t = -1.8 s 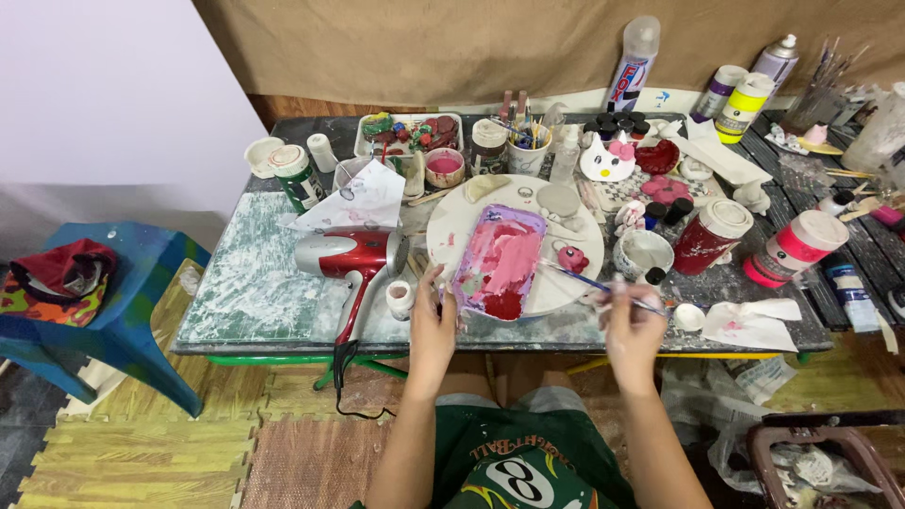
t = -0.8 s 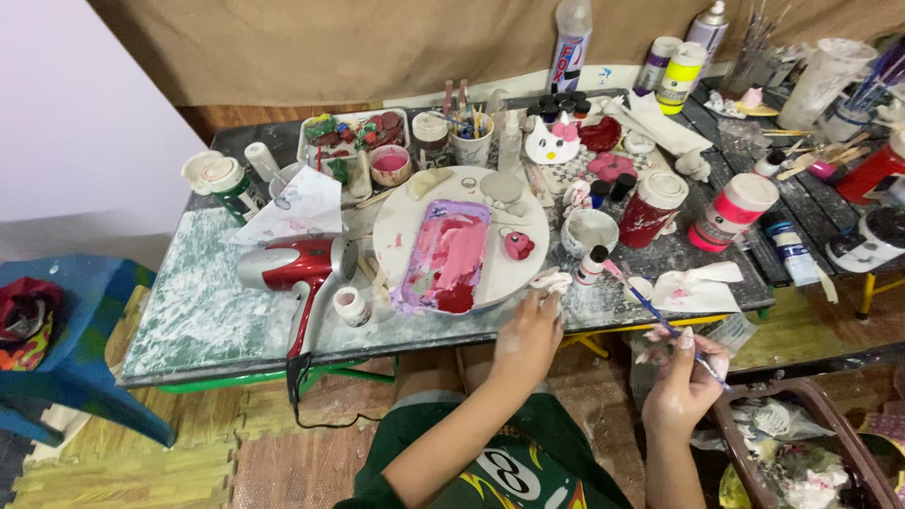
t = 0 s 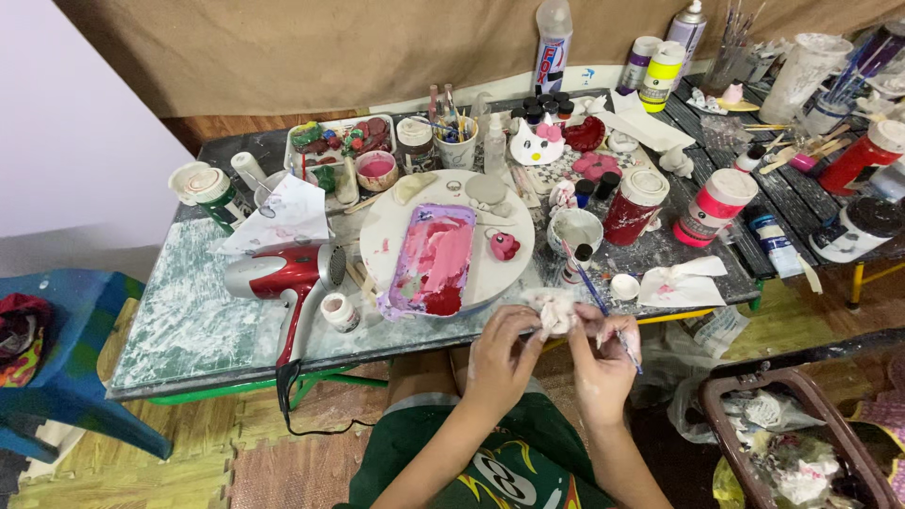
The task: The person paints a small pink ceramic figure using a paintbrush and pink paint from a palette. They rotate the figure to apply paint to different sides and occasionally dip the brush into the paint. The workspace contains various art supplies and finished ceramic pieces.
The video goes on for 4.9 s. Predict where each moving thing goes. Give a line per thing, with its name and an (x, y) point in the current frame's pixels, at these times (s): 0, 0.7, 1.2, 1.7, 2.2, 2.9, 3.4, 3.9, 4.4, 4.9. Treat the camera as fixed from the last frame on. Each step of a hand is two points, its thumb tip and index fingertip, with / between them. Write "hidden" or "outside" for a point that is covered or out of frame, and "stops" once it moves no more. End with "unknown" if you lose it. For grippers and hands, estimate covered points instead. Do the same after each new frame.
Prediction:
blue-handled paintbrush: (600, 304) (623, 311) (583, 331) (548, 343) (524, 341) (510, 343) (511, 346) (508, 343) (509, 348) (502, 355)
crumpled white tissue: (554, 312) (555, 305) (514, 292) (506, 293) (483, 284) (453, 274) (327, 257) (417, 277) stops
left hand: (539, 336)/(532, 322) (516, 325)/(513, 314) (504, 312)/(518, 303) (507, 319)/(521, 304) (487, 303)/(496, 299) (459, 292)/(473, 288) (342, 268)/(351, 267) (409, 298)/(434, 289) (419, 298)/(437, 291) (423, 303)/(435, 297)
right hand: (573, 326)/(601, 334) (585, 327)/(613, 341) (612, 364)/(604, 347) (576, 367)/(574, 372) (546, 366)/(531, 363) (531, 367)/(517, 362) (541, 369)/(523, 367) (540, 369)/(524, 368) (542, 374)/(529, 374) (523, 376)/(515, 373)

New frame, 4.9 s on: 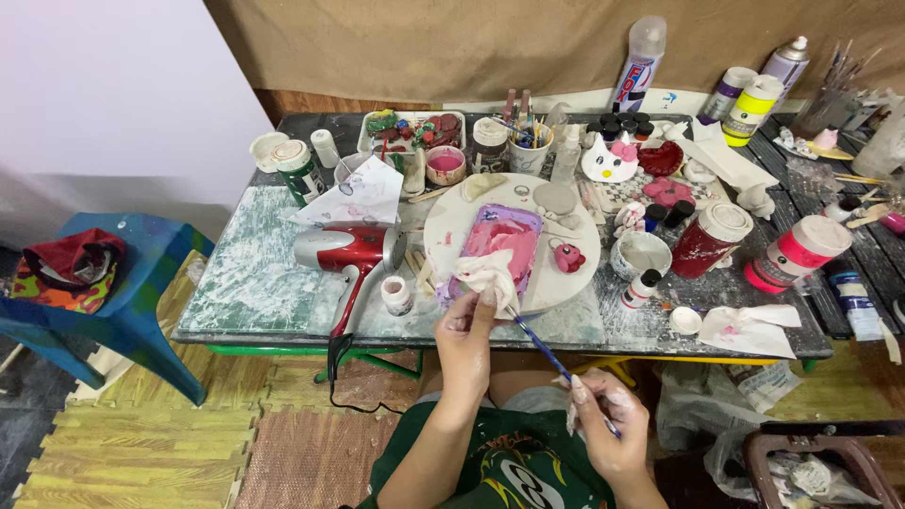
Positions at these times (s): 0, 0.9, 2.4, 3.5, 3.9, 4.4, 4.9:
blue-handled paintbrush: (557, 363) (570, 353) (575, 358) (570, 350) (588, 350) (578, 341) (573, 350)
crumpled white tissue: (489, 277) (494, 273) (524, 290) (520, 278) (501, 275) (515, 288) (512, 286)
left hand: (489, 298)/(499, 294) (482, 287)/(494, 292) (516, 301)/(512, 296) (504, 304)/(507, 281) (488, 291)/(491, 282) (498, 300)/(502, 292) (497, 299)/(499, 292)
right hand: (578, 388)/(568, 384) (601, 379)/(579, 380) (596, 384)/(583, 384) (588, 386)/(592, 371) (610, 389)/(612, 375) (612, 372)/(595, 373) (606, 378)/(588, 383)

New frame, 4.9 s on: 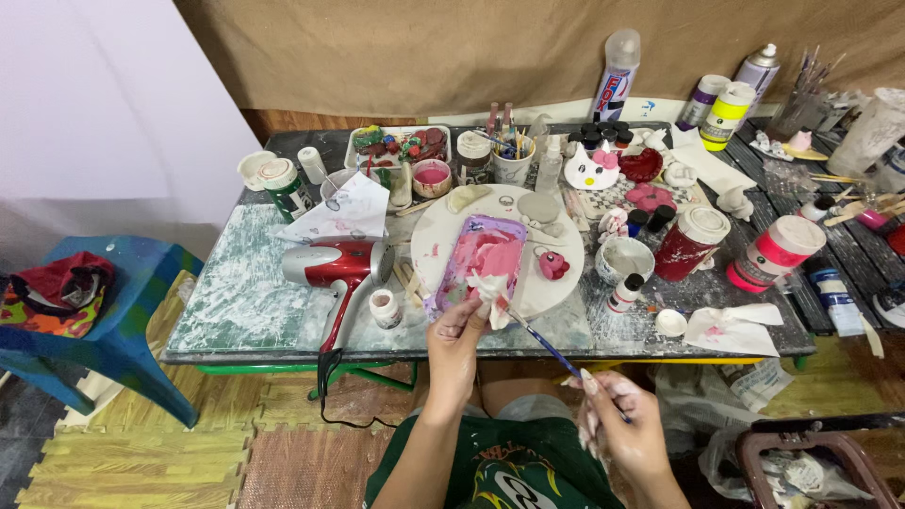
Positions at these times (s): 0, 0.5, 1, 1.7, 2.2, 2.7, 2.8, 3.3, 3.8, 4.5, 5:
blue-handled paintbrush: (560, 358) (607, 362) (690, 339) (696, 313) (661, 275) (602, 242) (600, 244) (624, 249) (624, 304) (610, 326) (626, 339)
crumpled white tissue: (491, 296) (519, 298) (602, 314) (602, 299) stops
small round pink ceramic figure: (552, 264) (552, 264) (552, 264) (552, 264) (552, 264) (559, 251) (558, 255) (560, 267) (542, 318) (523, 324) (531, 339)
left hand: (483, 310)/(486, 302) (509, 316)/(511, 305) (584, 339)/(578, 315) (596, 348)/(606, 330) (593, 353)/(588, 311) (569, 345)/(569, 319) (560, 345)/(561, 319) (539, 345)/(548, 332) (500, 318)/(531, 300) (499, 316)/(524, 300) (517, 342)/(522, 302)
right hand: (593, 385)/(576, 390) (647, 391)/(627, 393) (743, 402)/(720, 359) (717, 339)/(701, 336) (603, 302)/(615, 302) (561, 275)/(581, 248) (560, 274)/(588, 255) (550, 283)/(584, 274) (530, 337)/(583, 335) (512, 341)/(559, 341) (521, 359)/(562, 356)

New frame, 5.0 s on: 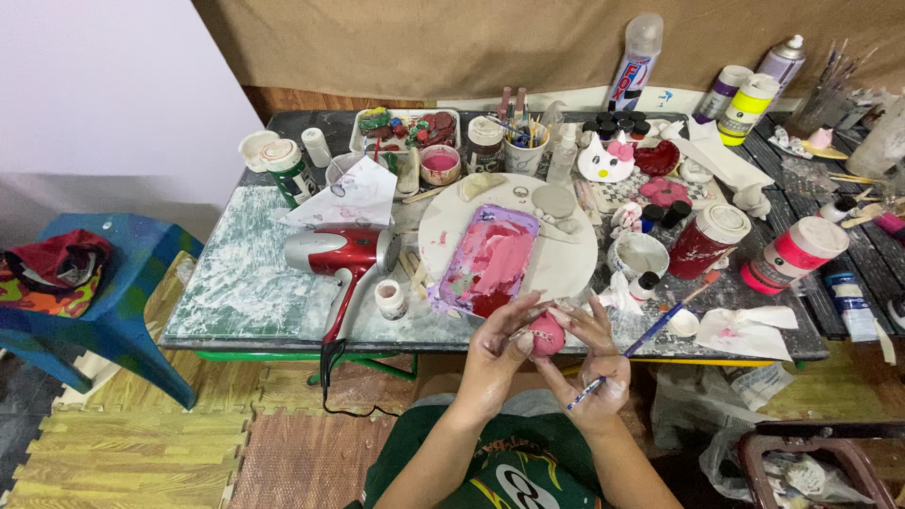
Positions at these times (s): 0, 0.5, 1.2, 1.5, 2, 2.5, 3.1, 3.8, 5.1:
blue-handled paintbrush: (645, 338) (607, 315) (603, 306) (586, 308) (567, 295) (591, 262) (545, 273) (583, 261) (535, 279)
small round pink ceramic figure: (544, 334) (558, 335) (565, 324) (558, 328) (518, 333) (478, 331) (433, 312) stops
left hand: (531, 337)/(535, 295) (532, 332)/(522, 294) (530, 328)/(544, 341) (510, 315)/(543, 327) (497, 325)/(534, 320) (449, 320)/(482, 305) (409, 310)/(430, 285) stops
right hand: (532, 354)/(577, 353) (556, 361)/(601, 343) (580, 346)/(609, 328) (578, 346)/(597, 329) (528, 356)/(564, 335) (657, 290)/(609, 277) (548, 273)/(555, 274) (612, 247)/(605, 259) (540, 272)/(544, 277)

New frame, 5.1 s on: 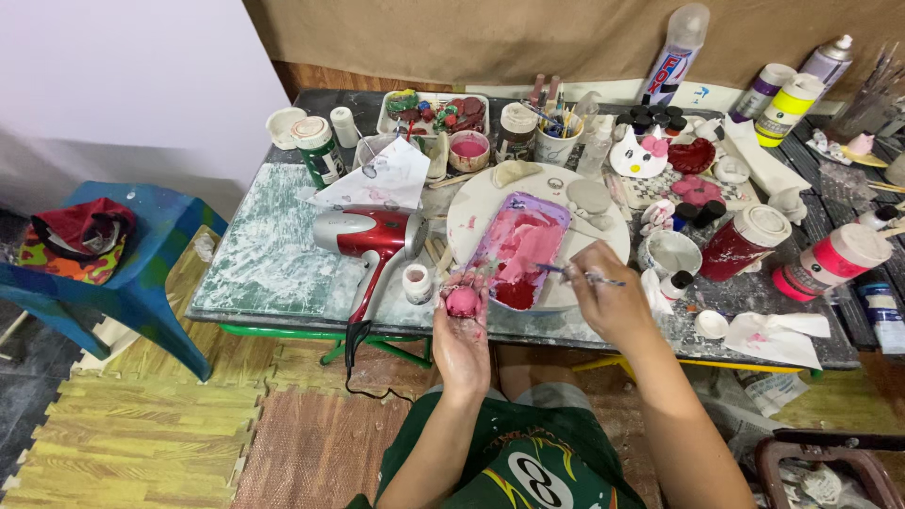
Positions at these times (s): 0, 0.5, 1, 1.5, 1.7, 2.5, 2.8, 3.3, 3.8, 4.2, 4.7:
blue-handled paintbrush: (568, 273) (611, 263) (618, 352) (608, 360) (614, 362) (625, 364) (617, 371) (623, 369) (630, 366) (640, 359) (640, 372)
small round pink ceramic figure: (462, 301) (465, 301) (501, 303) (502, 303) (502, 305) (508, 303) (507, 302) (503, 303) (504, 305) stops
left hand: (438, 301)/(456, 274) (441, 301)/(458, 274) (472, 298)/(496, 273) (472, 300)/(499, 276) (471, 301)/(495, 275) (483, 303)/(500, 274) (482, 304)/(499, 276) (483, 310)/(493, 275) (485, 310)/(496, 276) stops
right hand: (574, 266)/(578, 271) (654, 247)/(647, 254) (620, 356)/(635, 354) (608, 359)/(623, 358) (615, 362)/(627, 356) (617, 360)/(626, 357) (608, 365)/(624, 357) (609, 364)/(624, 356) (612, 358)/(627, 352) (627, 352)/(645, 352) (624, 367)/(635, 357)

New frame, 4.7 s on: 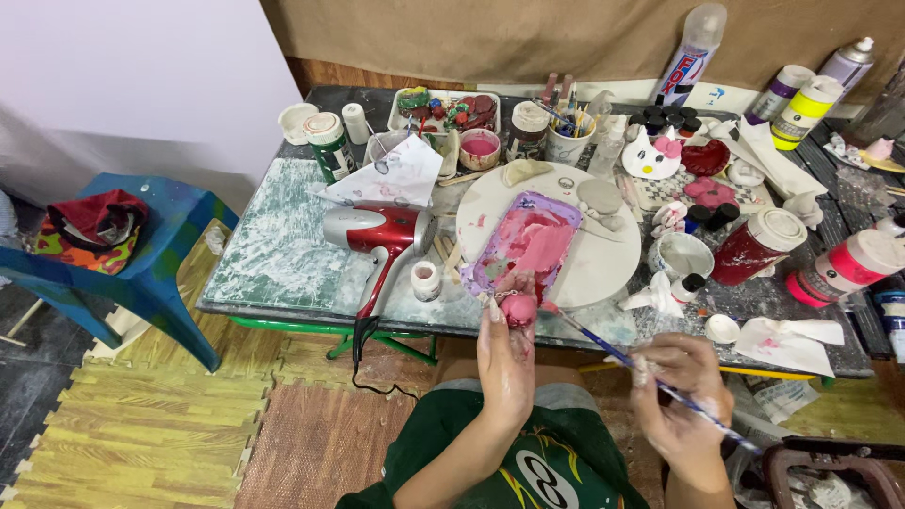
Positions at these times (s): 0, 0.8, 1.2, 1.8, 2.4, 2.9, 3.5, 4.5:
blue-handled paintbrush: (651, 376) (623, 392) (657, 380) (656, 366) (670, 350) (621, 384) (651, 364) (659, 385)
left hand: (494, 309)/(510, 281) (493, 312)/(506, 284) (496, 311)/(515, 283) (504, 314)/(522, 288) (503, 312)/(524, 285) stops
right hand: (635, 371)/(646, 361) (604, 386)/(633, 390) (657, 371)/(683, 376) (659, 347)/(671, 359) (682, 334)/(686, 350) (618, 371)/(629, 374) (649, 355)/(658, 362) (664, 373)/(676, 380)

